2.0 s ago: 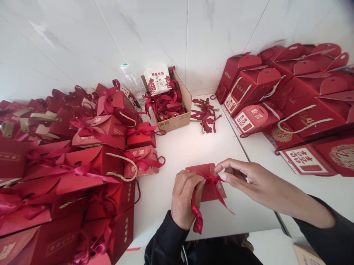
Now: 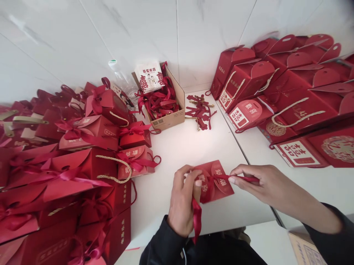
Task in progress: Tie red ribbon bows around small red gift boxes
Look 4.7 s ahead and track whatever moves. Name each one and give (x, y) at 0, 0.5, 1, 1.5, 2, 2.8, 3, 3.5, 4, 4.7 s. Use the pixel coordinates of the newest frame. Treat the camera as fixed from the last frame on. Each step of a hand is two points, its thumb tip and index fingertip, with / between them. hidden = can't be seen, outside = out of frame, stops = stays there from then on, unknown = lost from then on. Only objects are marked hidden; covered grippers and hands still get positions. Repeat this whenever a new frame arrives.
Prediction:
left hand: (197, 180)/(203, 176) (164, 173)/(179, 177) (207, 188)/(205, 180) (204, 184)/(204, 173) (207, 180)/(202, 164) (180, 170)/(164, 156) (198, 192)/(182, 171) (200, 191)/(202, 184) (192, 183)/(187, 174) (198, 180)/(187, 172)
right hand: (228, 177)/(231, 183) (231, 171)/(229, 170) (218, 174)/(215, 180) (219, 167)/(212, 168) (223, 163)/(218, 159) (227, 155)/(227, 144) (216, 182)/(211, 184) (213, 180)/(212, 186) (218, 176)/(218, 177) (224, 173)/(223, 177)

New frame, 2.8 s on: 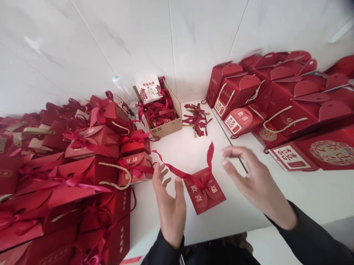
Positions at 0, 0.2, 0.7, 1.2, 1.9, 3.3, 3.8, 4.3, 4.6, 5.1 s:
red satin ribbon: (201, 185) (201, 184) (201, 186) (202, 186) (203, 185) (204, 185) (198, 178) (201, 186) (201, 188) (200, 189)
left hand: (177, 175)/(163, 162) (195, 197)/(179, 176) (197, 196)/(198, 188) (189, 188)/(185, 180) (195, 185)/(185, 178) (190, 181)/(182, 170) (189, 183)/(191, 171) (190, 192)/(191, 194) (188, 190)/(188, 188) (193, 190)/(197, 186)
right hand: (220, 160)/(220, 150) (211, 186)/(207, 188) (209, 184)/(209, 190) (213, 180)/(214, 182) (218, 177)/(218, 181) (219, 176)/(218, 168) (202, 184)/(202, 189) (219, 181)/(217, 179) (218, 186)/(215, 181) (206, 192)/(202, 191)

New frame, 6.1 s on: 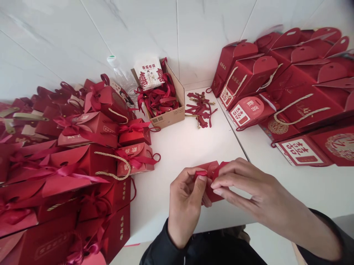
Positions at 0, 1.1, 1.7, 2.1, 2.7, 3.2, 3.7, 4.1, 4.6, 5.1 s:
small red gift box: (210, 183) (211, 183) (211, 186) (208, 188) (205, 187) (204, 186) (202, 189) (204, 189) (202, 191) (204, 187)
red satin ribbon: (207, 175) (205, 171) (206, 175) (203, 178) (199, 179) (202, 178) (201, 181) (196, 185) (197, 183) (198, 182)
left hand: (209, 172)/(210, 176) (208, 166)/(212, 185) (207, 167)/(212, 179) (205, 170)/(210, 178) (198, 170)/(204, 176) (203, 169)/(207, 185) (204, 176)/(209, 183) (207, 184)/(201, 183) (197, 184)/(201, 175) (191, 186)/(197, 179)
right hand: (217, 187)/(213, 190) (214, 172)/(211, 176) (210, 177)/(206, 174) (210, 179)/(210, 181) (208, 184)/(203, 183) (208, 180)/(206, 179) (209, 183)/(206, 181) (210, 185)/(202, 179) (204, 181)/(195, 174) (206, 178)/(196, 178)

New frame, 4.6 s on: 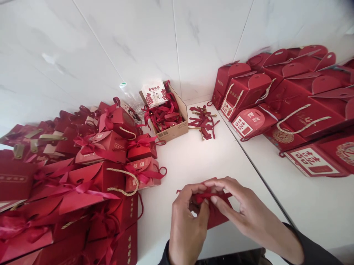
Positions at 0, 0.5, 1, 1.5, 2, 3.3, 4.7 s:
left hand: (206, 198)/(210, 188) (200, 200)/(205, 193) (196, 205)/(203, 210) (194, 210)/(197, 209) (197, 210)/(200, 212) (192, 211)/(199, 212) (195, 207)/(194, 201)
right hand: (213, 195)/(203, 187) (214, 191)/(205, 191) (218, 188)/(217, 194) (222, 184)/(223, 190) (221, 185)/(221, 189) (221, 184)/(221, 191) (218, 183)/(221, 190)

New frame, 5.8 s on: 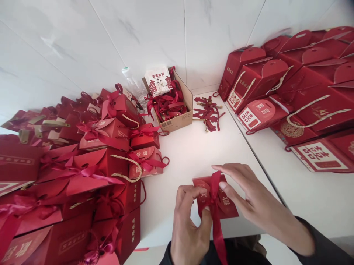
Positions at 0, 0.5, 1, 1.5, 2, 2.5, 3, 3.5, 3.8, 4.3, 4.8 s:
left hand: (201, 207)/(208, 194) (203, 202)/(210, 198) (205, 204)/(212, 201) (200, 207)/(207, 206) (201, 200)/(206, 204) (200, 199)/(205, 200) (204, 201)/(210, 202) (200, 198)/(204, 204) (201, 204)/(204, 202) (197, 195)/(202, 197) (200, 196)/(199, 192)
right hand: (222, 183)/(214, 172) (234, 166)/(233, 168) (215, 184)/(215, 187) (224, 174)/(225, 181) (221, 203)/(229, 208) (226, 218)/(234, 226) (219, 190)/(221, 196) (220, 176)/(223, 183) (224, 195)/(221, 184) (226, 184)/(225, 191) (226, 179)/(225, 179)

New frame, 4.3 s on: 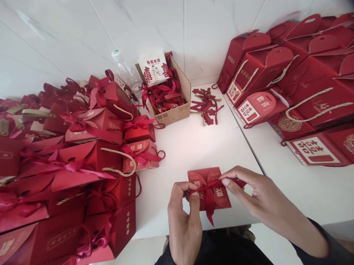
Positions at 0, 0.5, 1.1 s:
left hand: (192, 190)/(197, 191) (195, 191)/(195, 186) (202, 191)/(210, 190)
right hand: (222, 178)/(220, 185) (222, 173)/(220, 173) (223, 175)/(217, 169)

